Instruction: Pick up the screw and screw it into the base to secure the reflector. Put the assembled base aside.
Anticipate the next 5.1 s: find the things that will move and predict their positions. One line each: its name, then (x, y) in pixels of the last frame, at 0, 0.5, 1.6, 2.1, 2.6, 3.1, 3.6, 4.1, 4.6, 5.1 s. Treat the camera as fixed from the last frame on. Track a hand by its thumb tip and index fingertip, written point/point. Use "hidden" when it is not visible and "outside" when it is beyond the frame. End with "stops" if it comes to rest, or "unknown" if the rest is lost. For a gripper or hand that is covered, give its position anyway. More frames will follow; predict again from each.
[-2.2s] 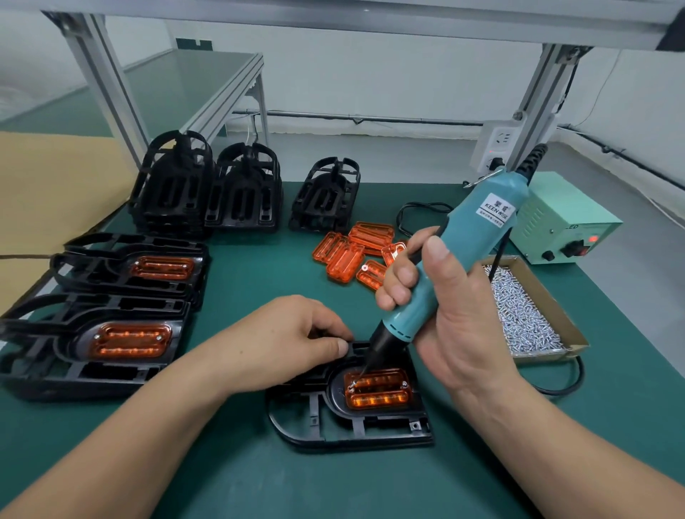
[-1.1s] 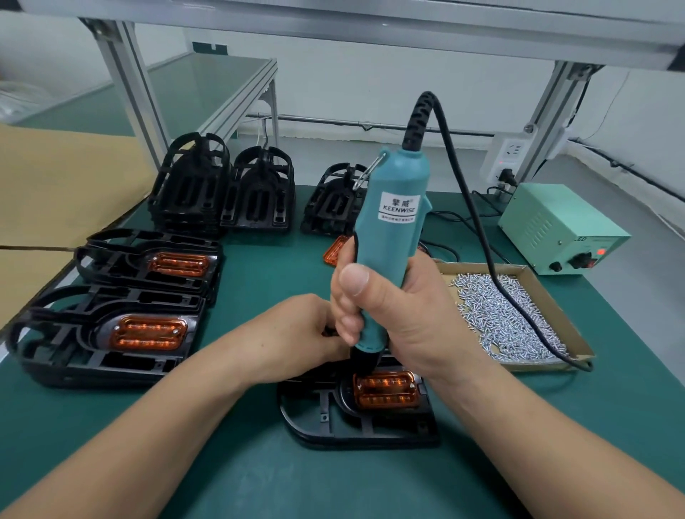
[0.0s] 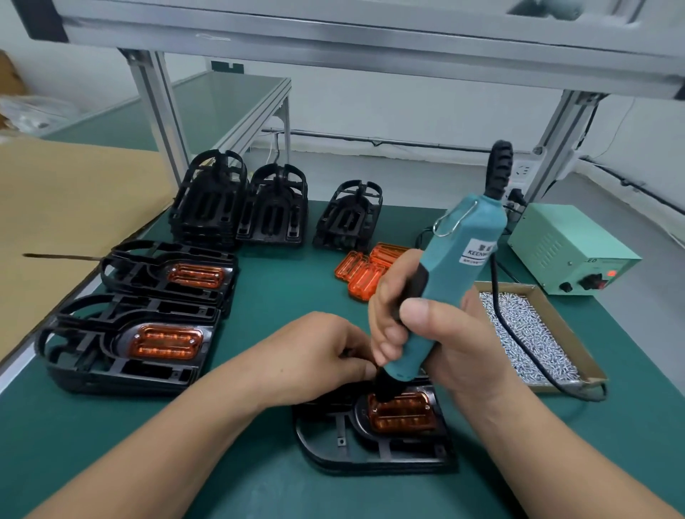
teal electric screwdriver: (447, 278) (448, 279) (524, 267) (506, 296) (503, 297) (499, 298) (500, 292) (513, 283) (515, 279) (516, 278)
black plastic base with orange reflector: (376, 424) (380, 435) (363, 416) (293, 304) (229, 287) (177, 273) (182, 269) (184, 265) (167, 263) (167, 263)
left hand: (378, 365)/(377, 375) (378, 379)/(380, 380) (368, 364)/(376, 349) (278, 265)/(295, 251) unknown
right hand: (392, 305)/(382, 293) (402, 291)/(385, 296) (543, 223)/(510, 238) (511, 257)/(462, 249) unknown

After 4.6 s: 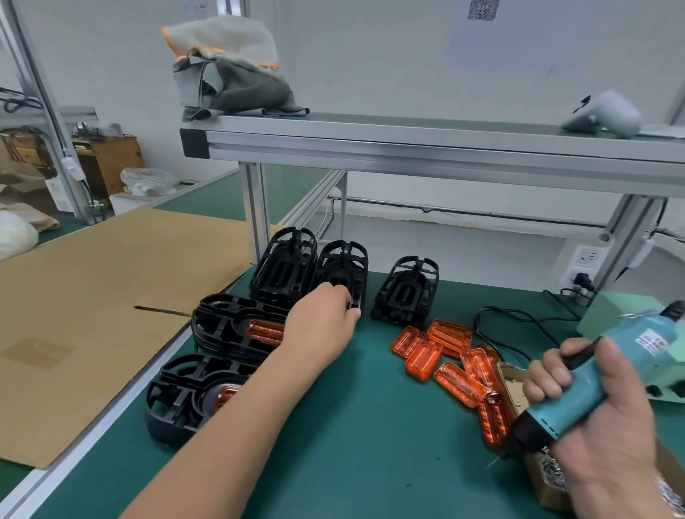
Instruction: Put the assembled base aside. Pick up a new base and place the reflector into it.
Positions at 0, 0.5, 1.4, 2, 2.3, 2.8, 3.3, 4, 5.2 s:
teal electric screwdriver: (591, 382) (593, 381) (609, 381) (616, 381) (617, 380) (627, 379) (622, 378) stops
black plastic base: (341, 270) (342, 269) (398, 344) (403, 420) (389, 454) (424, 516) (414, 512) stops
orange reflector: (424, 360) (424, 360) (424, 360) (424, 360) (424, 360) (424, 360) (424, 366) (411, 379) (437, 410)
left hand: (355, 304)/(345, 305) (366, 302)/(352, 289) (361, 358)/(381, 343) (358, 401)/(375, 402) (386, 422)/(380, 413) (432, 463)/(456, 472) (438, 380)/(406, 368) (402, 384)/(420, 346) (417, 401)/(440, 391)
right hand: (589, 337)/(566, 350) (589, 338)/(566, 350) (610, 333)/(586, 348) (621, 333)/(595, 346) (620, 332)/(595, 345) (636, 332)/(609, 345) (627, 333)/(602, 345) stops

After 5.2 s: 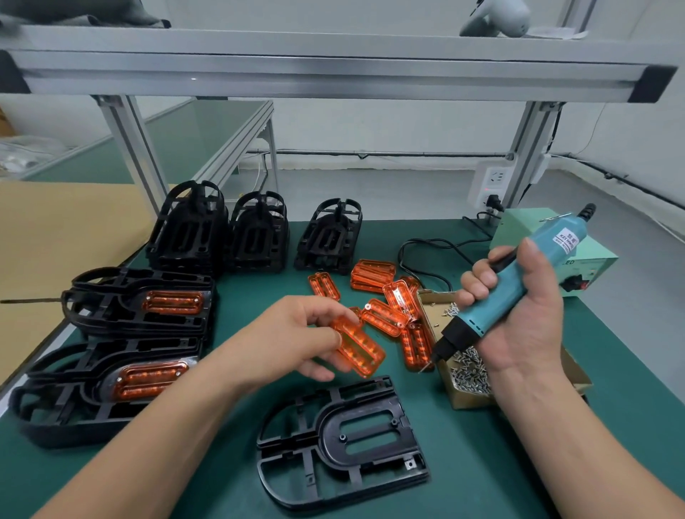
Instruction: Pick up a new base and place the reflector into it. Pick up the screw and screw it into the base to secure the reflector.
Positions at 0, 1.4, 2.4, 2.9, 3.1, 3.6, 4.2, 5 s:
teal electric screwdriver: (511, 286) (512, 286) (560, 278) (610, 279) (610, 281) (608, 281) (603, 279) (528, 281)
black plastic base: (341, 444) (342, 450) (372, 456) stops
orange reflector: (356, 346) (367, 431) (399, 446) stops
left hand: (336, 341)/(357, 327) (367, 424)/(369, 378) (411, 416)/(409, 374) (473, 368)/(472, 361) (481, 384)/(469, 367) (484, 373)/(476, 370) (459, 329)/(466, 339) (387, 360)/(395, 348)
right hand: (514, 241)/(494, 258) (517, 241)/(497, 258) (583, 233)/(558, 249) (637, 242)/(608, 256) (637, 241)/(607, 257) (635, 242)/(608, 258) (628, 241)/(603, 257) (551, 234)/(521, 247)

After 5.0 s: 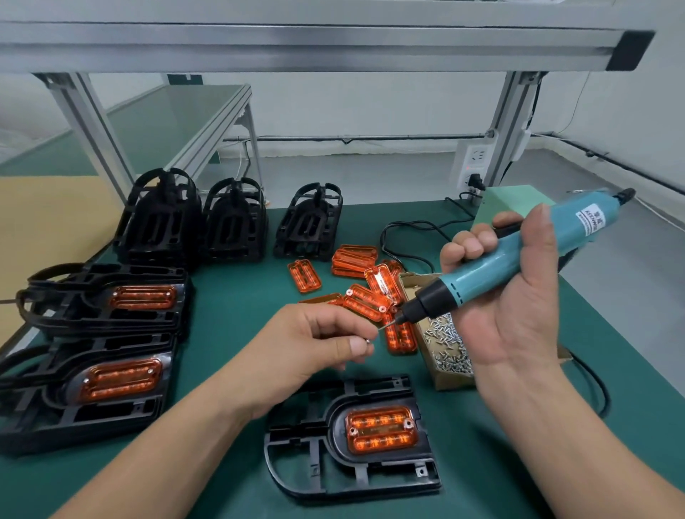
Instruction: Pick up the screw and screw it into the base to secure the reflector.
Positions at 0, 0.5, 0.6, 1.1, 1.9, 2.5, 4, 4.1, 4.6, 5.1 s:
teal electric screwdriver: (506, 258) (498, 262) (497, 260) (481, 269) (485, 263) (462, 264) (453, 284) (467, 286) (482, 279) (474, 277)
black plastic base: (352, 440) (352, 440) (352, 440) (352, 440) (351, 437) (352, 437) (352, 438) (352, 438) (358, 444) (366, 450)
small silver screw: (370, 339) (370, 343) (370, 343) (375, 351) (397, 374) (409, 410) hidden hidden hidden hidden
left hand: (366, 346)/(374, 333) (369, 351)/(373, 336) (369, 353)/(371, 337) (373, 358)/(374, 344) (356, 362)/(365, 360) (360, 368)/(363, 374) (362, 369)/(365, 373) (362, 369)/(363, 373) (364, 375)/(367, 377) (379, 370)/(384, 373)
right hand: (528, 208)/(498, 224) (504, 216)/(478, 230) (502, 216)/(476, 231) (488, 219)/(466, 240) (479, 218)/(466, 240) (438, 239)/(429, 261) (399, 327)/(400, 333) (413, 321)/(398, 328) (440, 295)/(420, 307) (455, 293)/(415, 310)

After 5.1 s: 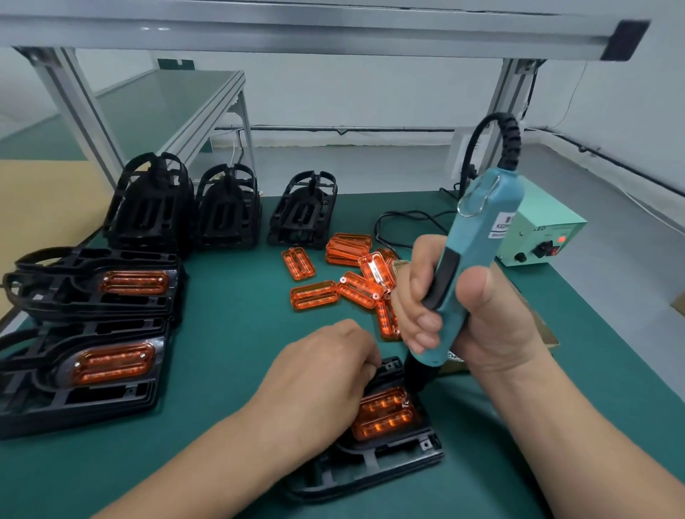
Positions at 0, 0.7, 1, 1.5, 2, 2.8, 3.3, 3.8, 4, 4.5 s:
teal electric screwdriver: (467, 259) (479, 264) (490, 252) (496, 247) (489, 252) (480, 252) (479, 251) (478, 253) (477, 252) (466, 249)
black plastic base: (359, 430) (357, 430) (354, 429) (334, 401) stops
left hand: (372, 354)/(377, 357) (365, 378)/(384, 375) (366, 375)/(386, 372) (357, 332)/(363, 326) (355, 337)/(363, 322) (361, 347)/(371, 320) (360, 349)/(369, 324) (360, 351)/(369, 326) (360, 352)/(369, 328) (358, 355)/(361, 342)
right hand: (448, 274)/(409, 293) (478, 251)/(423, 289) (523, 229)/(441, 261) (519, 199)/(480, 220) (513, 200)/(476, 221) (495, 206)/(459, 226) (490, 206)/(454, 227) (491, 207)/(455, 228) (484, 208)/(450, 229) (447, 228)/(417, 247)

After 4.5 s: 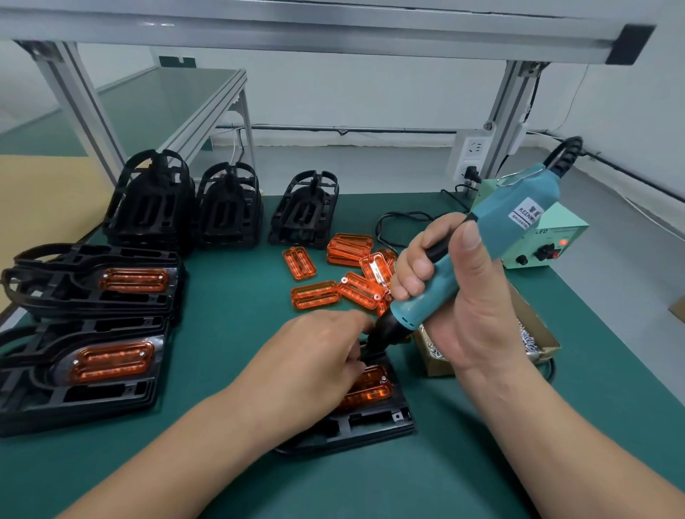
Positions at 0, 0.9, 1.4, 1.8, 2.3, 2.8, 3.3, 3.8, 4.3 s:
teal electric screwdriver: (471, 250) (467, 260) (438, 266) (438, 266) (439, 265) (419, 263) (334, 253) (343, 258) (427, 213)
small silver screw: (358, 347) (351, 352) (336, 384) (336, 385) (334, 387) (334, 392) stops
left hand: (358, 356)/(362, 343) (334, 322)/(352, 284) (326, 416)/(348, 343) (325, 412)/(348, 339) (327, 414)/(349, 338) (327, 412)/(351, 340) (328, 410)/(334, 342) (324, 411)/(326, 351) (327, 413)/(344, 349)
right hand: (453, 230)/(421, 248) (467, 216)/(438, 237) (416, 244)/(395, 267) (413, 247)/(391, 270) (415, 247)/(390, 269) (381, 255)/(368, 281) (275, 272)/(301, 292) (281, 287)/(303, 302) (365, 223)/(350, 241)

